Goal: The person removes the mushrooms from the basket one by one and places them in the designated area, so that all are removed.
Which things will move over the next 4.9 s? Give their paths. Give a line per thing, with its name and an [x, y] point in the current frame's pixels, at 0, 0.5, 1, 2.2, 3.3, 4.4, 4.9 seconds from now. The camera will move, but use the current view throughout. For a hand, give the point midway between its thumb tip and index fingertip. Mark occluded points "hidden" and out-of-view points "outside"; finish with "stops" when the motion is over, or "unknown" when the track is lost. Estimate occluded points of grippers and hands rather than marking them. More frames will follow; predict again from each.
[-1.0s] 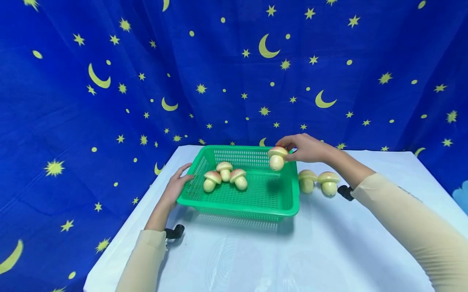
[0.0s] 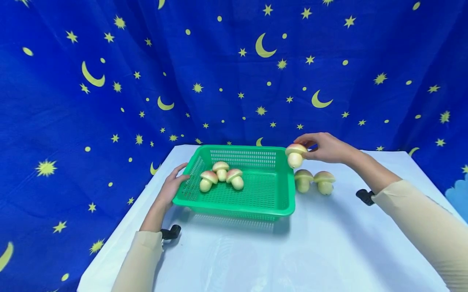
toy mushroom with pink and yellow cap: [295, 155] [307, 156] [319, 157] [343, 166] [349, 183] stops
right hand: [296, 151] [307, 150] [320, 153] [343, 161] [349, 177] stops

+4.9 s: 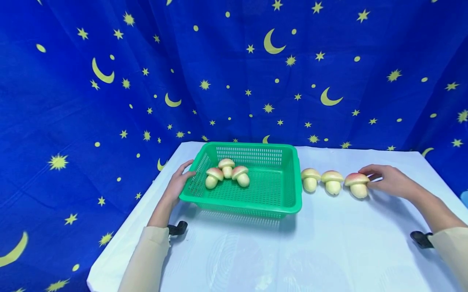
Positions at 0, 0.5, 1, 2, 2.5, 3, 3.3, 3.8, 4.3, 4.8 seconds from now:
right hand: [359, 179] [364, 177] [358, 167] [336, 156] [326, 152] [313, 153] [306, 151] [291, 149] [278, 148] [269, 151]

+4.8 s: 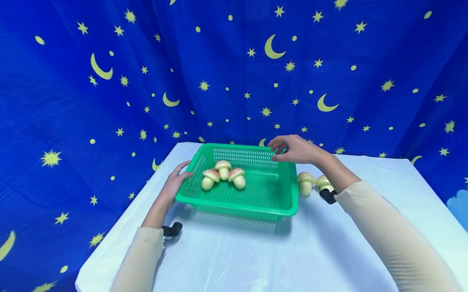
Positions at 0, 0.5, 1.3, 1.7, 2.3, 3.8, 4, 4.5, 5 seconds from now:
toy mushroom with pink and yellow cap: [238, 178] [238, 178] [238, 178] [238, 178] [239, 178] [240, 166] [242, 162] [250, 158] [261, 157]
right hand: [267, 153] [257, 155] [241, 163] [233, 166] [233, 173] [236, 161] [238, 158] [246, 153] [259, 152]

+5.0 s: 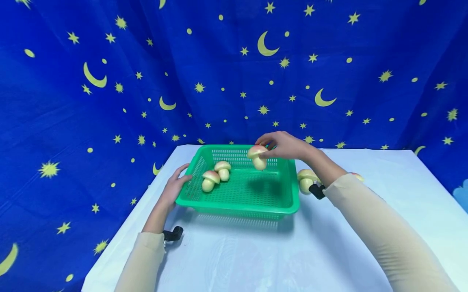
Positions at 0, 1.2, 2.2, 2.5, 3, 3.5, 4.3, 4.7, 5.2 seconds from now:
toy mushroom with pink and yellow cap: [258, 157] [281, 155] [301, 157] [310, 157] [322, 161] [333, 163] [349, 168] [360, 171] [370, 173]
right hand: [255, 151] [280, 150] [303, 151] [310, 153] [323, 156] [335, 158] [352, 162] [362, 165] [372, 167]

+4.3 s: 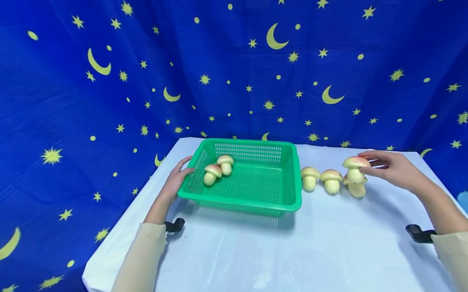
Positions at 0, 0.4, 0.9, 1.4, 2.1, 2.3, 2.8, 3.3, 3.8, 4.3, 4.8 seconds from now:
toy mushroom with pink and yellow cap: [355, 168] [369, 171] [377, 174] [381, 180] [379, 186] [379, 186] [383, 191] stops
right hand: [358, 162] [368, 165] [378, 168] [382, 173] [380, 180] [379, 180] [379, 178] [373, 170] [358, 167] [344, 162] [331, 163]

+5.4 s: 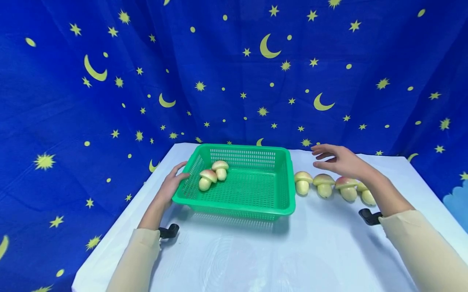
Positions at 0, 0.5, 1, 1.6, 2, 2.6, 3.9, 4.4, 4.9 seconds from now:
right hand: [311, 157] [297, 152] [288, 152] [275, 151] [266, 151] [254, 152] [222, 168] [215, 174] [208, 177]

